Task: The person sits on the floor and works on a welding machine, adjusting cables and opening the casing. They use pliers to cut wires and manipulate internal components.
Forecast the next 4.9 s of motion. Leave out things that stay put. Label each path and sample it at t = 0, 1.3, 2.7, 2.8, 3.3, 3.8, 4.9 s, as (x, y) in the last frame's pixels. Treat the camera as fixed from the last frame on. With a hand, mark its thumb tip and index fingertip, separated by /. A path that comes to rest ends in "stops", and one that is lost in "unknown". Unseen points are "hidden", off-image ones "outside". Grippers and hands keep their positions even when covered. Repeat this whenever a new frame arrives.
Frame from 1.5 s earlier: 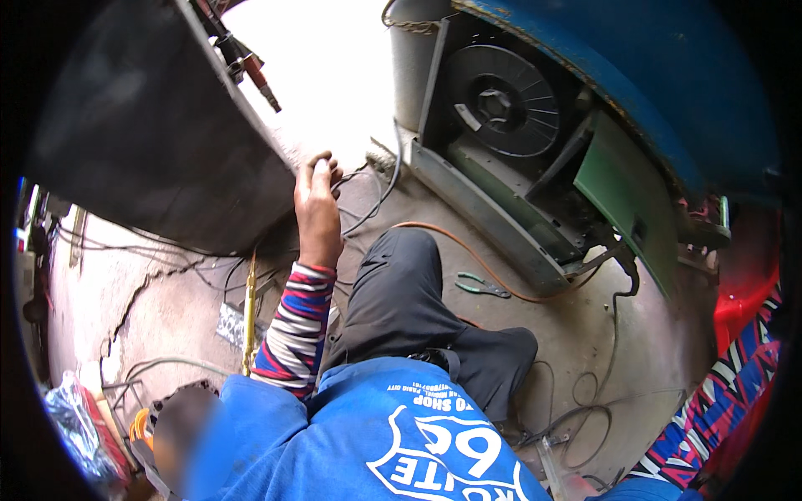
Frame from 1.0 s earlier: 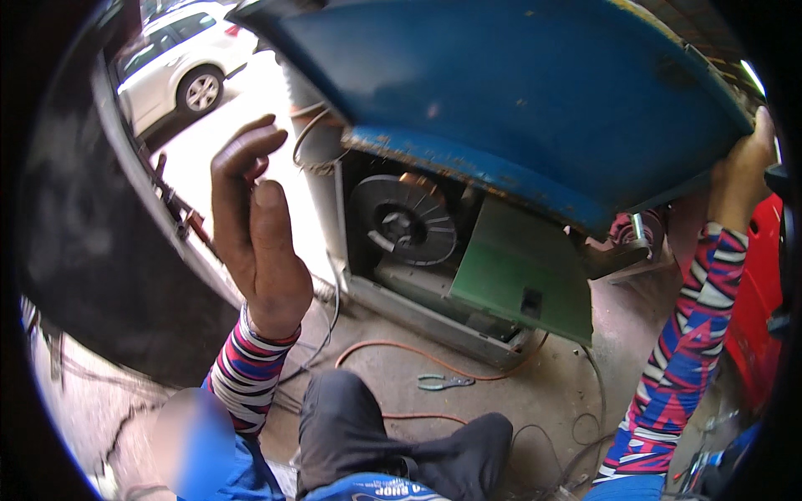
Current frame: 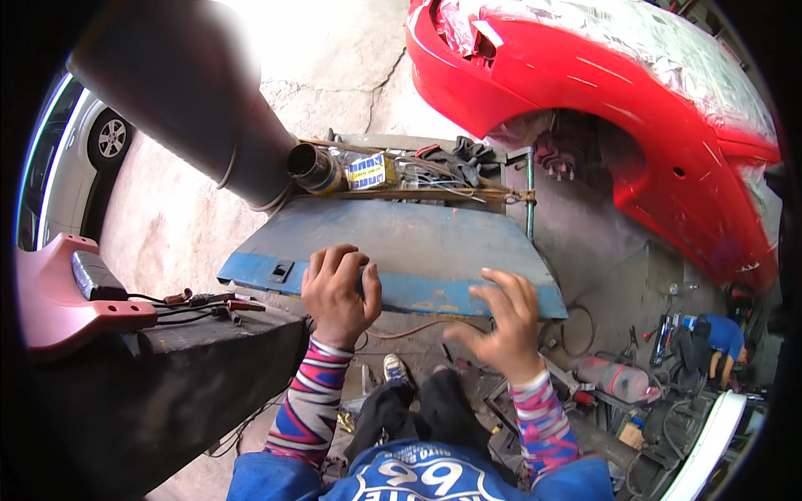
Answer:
blue metal welder cover panel: (395, 257) (414, 269) (376, 250) (377, 251) (399, 261) stops
thin bent white wire: (439, 179) (376, 161) (291, 307) (306, 294) (415, 195) (507, 174) (474, 225)
left hand: (372, 265)/(366, 262) (403, 164)/(395, 166) (283, 321)/(272, 293) (287, 299)/(283, 281) (409, 213)/(404, 213) (310, 143)/(329, 143) (275, 193)/(280, 181)
right hand: (453, 327)/(486, 300) (478, 307)/(437, 249) (463, 323)/(418, 270) (463, 322)/(419, 270) (430, 214)/(415, 186) (532, 122)/(527, 136) (471, 241)/(471, 212)

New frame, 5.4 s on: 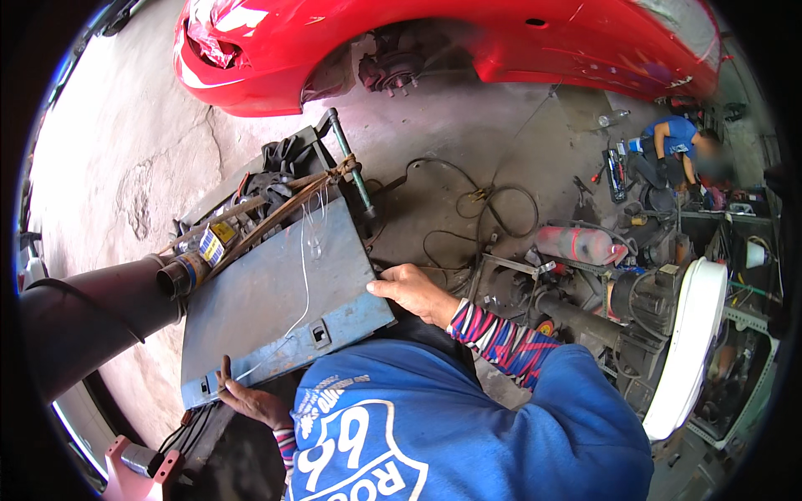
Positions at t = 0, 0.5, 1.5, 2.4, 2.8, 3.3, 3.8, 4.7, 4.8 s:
blue metal welder cover panel: (276, 307) (273, 296) (234, 364) (266, 296) (221, 314) stops
thin bent white wire: (305, 301) (319, 282) (246, 368) (336, 292) (283, 249) (255, 262) (225, 257) (235, 251) (239, 253)
yellow-handled long-nose pliers: (476, 195) (476, 195) (484, 205) (454, 191) (365, 273) (314, 278) (261, 272) (152, 289) (150, 295)
left hand: (225, 384)/(227, 363) (238, 360)/(221, 340) (226, 411)/(222, 394) (245, 358)/(245, 352) (266, 280)/(260, 290) (232, 269)/(243, 270) (177, 273)/(196, 272) (187, 265)/(208, 260) (202, 271)/(212, 266)
right hand: (368, 283)/(371, 299) (350, 268)/(352, 285) (459, 208)/(460, 209) (460, 212)/(447, 203) (417, 279)/(381, 246) (359, 284)/(345, 248) (328, 283)/(310, 246) (221, 274)/(212, 250) (222, 285)/(209, 258)

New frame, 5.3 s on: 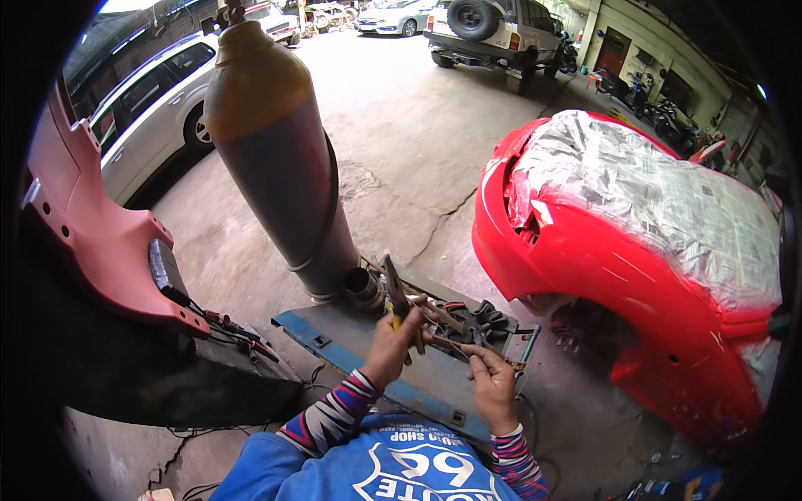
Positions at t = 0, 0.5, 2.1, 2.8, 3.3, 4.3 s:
thin bent white wire: (457, 348) (435, 360) (407, 360) (542, 341) (554, 324) (486, 330)
yellow-handled long-nose pliers: (399, 304) (382, 298) (357, 312) (422, 359) (451, 326) (488, 310)
left hand: (417, 311)/(426, 307) (409, 304)/(413, 308) (385, 318)/(386, 318) (417, 380)/(416, 379) (457, 359)/(464, 336) (494, 345)/(495, 337)
right hand: (470, 359)/(467, 344) (452, 375)/(447, 371) (423, 372)/(420, 364) (578, 251)/(567, 241) (627, 256)/(617, 235) (485, 323)/(500, 318)

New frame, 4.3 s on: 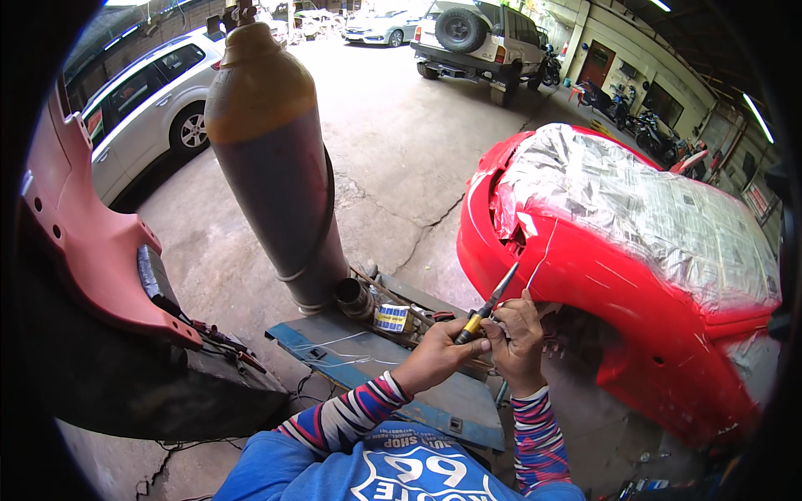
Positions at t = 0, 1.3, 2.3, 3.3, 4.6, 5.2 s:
thin bent white wire: (482, 328) (368, 339) (464, 324) (424, 260) (417, 276) (403, 293)
yellow-handled long-nose pliers: (484, 309) (440, 282) (418, 300) (401, 318) (368, 228) (354, 240)
left hand: (491, 342)/(490, 335) (436, 313)/(432, 305) (426, 329)/(428, 324) (407, 346)/(414, 336) (399, 261)/(408, 249) (378, 268)/(387, 259)
right hand: (482, 322)/(496, 317) (485, 339)/(480, 341) (489, 343)/(489, 338) (546, 352)/(540, 348) (489, 384)/(484, 380) (453, 315)/(445, 311)

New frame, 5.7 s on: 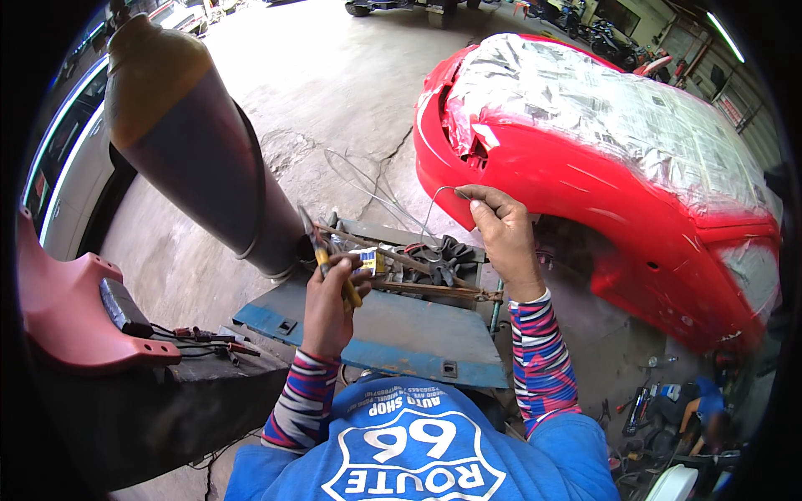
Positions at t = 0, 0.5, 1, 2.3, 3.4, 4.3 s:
thin bent white wire: (395, 207) (406, 186) (381, 171) (367, 225) (362, 224) (353, 234)
yellow-handled long-nose pliers: (321, 254) (409, 284) (413, 265) (399, 268) (401, 263) (391, 272)
left hand: (344, 262)/(356, 253) (402, 335)/(416, 336) (397, 324)/(437, 300) (418, 293)/(423, 290) (412, 295)/(428, 290) (413, 297)/(413, 306)
right hand: (473, 201)/(459, 196) (470, 183)/(467, 190) (450, 211)/(446, 215) (404, 250)/(416, 249) (400, 248)/(413, 249) (393, 257)/(403, 253)

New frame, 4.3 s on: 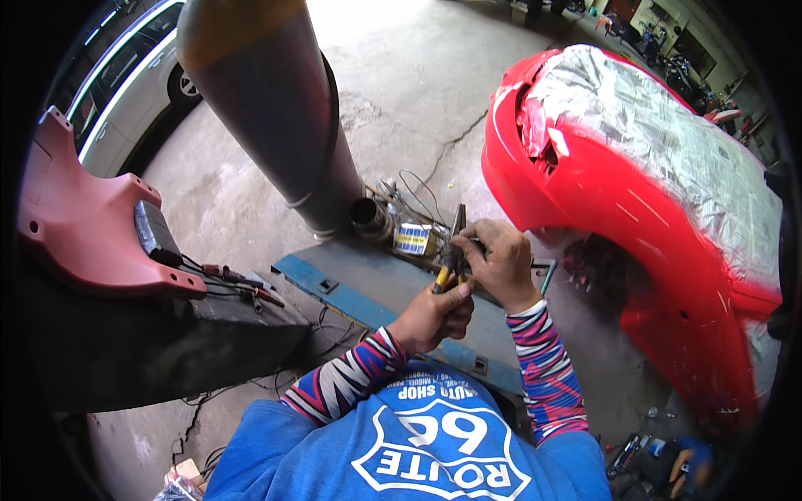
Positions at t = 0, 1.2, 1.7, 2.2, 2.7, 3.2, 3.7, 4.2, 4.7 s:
thin bent white wire: (424, 207) (518, 212) (535, 182) (460, 171) (527, 201) (608, 285) (685, 286) (606, 290) (563, 308)
yellow-handled long-nose pliers: (452, 254) (501, 257) (474, 244) (464, 245) (431, 230) (417, 263) (364, 240) (445, 222) (475, 255)
left hand: (468, 284)/(465, 293) (504, 293)/(504, 292) (483, 280)/(475, 266) (437, 264)/(470, 284) (434, 259)/(436, 264) (398, 276)/(393, 271) (354, 253)/(355, 241) (445, 249)/(465, 241) (481, 274)/(485, 272)
right hand: (459, 239)/(470, 238) (546, 216)/(548, 215) (524, 212)/(528, 207) (495, 211)/(497, 206) (531, 203)/(531, 201) (682, 257)/(669, 253) (688, 301)/(675, 299) (607, 300)/(596, 279) (637, 327)/(635, 321)

